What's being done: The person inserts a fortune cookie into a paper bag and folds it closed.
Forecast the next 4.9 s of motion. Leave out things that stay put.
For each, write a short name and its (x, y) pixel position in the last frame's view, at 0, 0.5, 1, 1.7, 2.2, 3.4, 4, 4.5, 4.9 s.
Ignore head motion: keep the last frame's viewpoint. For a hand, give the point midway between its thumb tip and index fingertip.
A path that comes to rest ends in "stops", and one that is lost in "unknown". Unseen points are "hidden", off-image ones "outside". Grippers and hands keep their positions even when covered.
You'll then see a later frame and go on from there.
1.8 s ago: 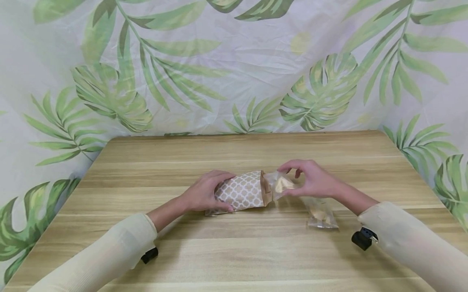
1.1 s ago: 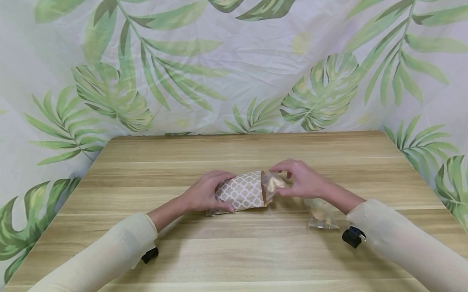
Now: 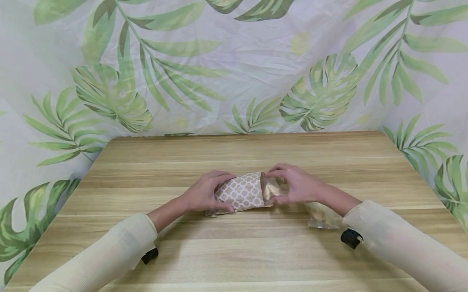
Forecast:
right hand: (260, 187) (256, 188) (254, 188) (260, 186) (258, 188) (254, 187) (251, 190) (255, 186) (263, 184)

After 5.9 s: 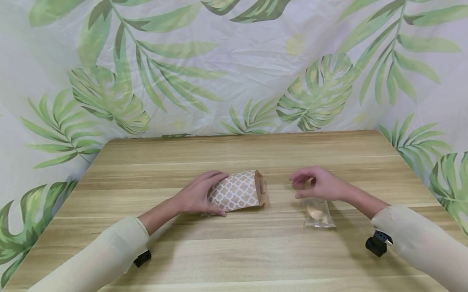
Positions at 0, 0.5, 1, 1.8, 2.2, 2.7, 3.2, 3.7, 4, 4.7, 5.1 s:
wrapped fortune cookie: (317, 214) (317, 214) (316, 212) (310, 198) (306, 193) (301, 191) stops
right hand: (283, 188) (290, 190) (296, 200) (293, 196) (291, 190) (289, 188) (294, 188) stops

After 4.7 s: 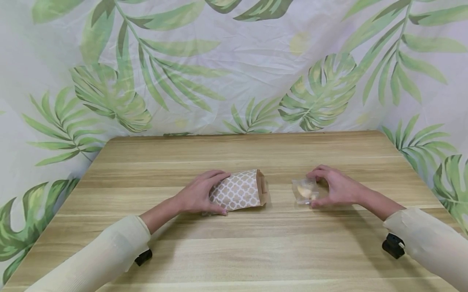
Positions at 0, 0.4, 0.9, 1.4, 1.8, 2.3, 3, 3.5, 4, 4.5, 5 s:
wrapped fortune cookie: (305, 191) (304, 191) (299, 189) (294, 188) (288, 188) (279, 187) (273, 186) (270, 185) (267, 183) (263, 184) (260, 184)
right hand: (298, 190) (297, 190) (294, 190) (288, 190) (281, 189) (273, 187) (267, 186) (265, 185) (263, 181) (257, 182) (249, 183)

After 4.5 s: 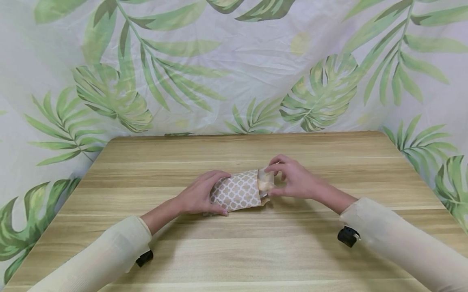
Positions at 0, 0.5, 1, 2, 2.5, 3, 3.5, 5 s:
right hand: (258, 182) (250, 183) (254, 178) (249, 181) stops

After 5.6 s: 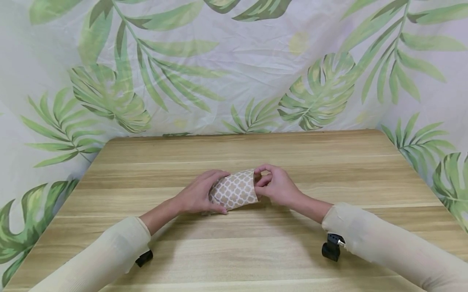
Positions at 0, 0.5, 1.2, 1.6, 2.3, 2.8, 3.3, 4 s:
right hand: (246, 182) (255, 182) (248, 186) (248, 184) (253, 184) (248, 187) (250, 191) (245, 190)

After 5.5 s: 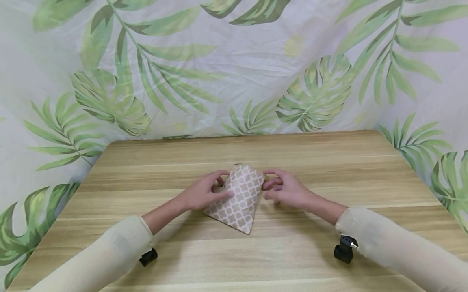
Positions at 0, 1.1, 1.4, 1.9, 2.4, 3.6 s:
patterned paper bag: (238, 198) (241, 188) (244, 185) (246, 174) (246, 179) (245, 183)
wrapped fortune cookie: hidden hidden hidden (247, 158) (247, 168) (245, 176)
left hand: (223, 182) (222, 165) (224, 164) (226, 168) (229, 178) (228, 182)
right hand: (255, 182) (251, 169) (250, 164) (253, 159) (251, 171) (250, 180)

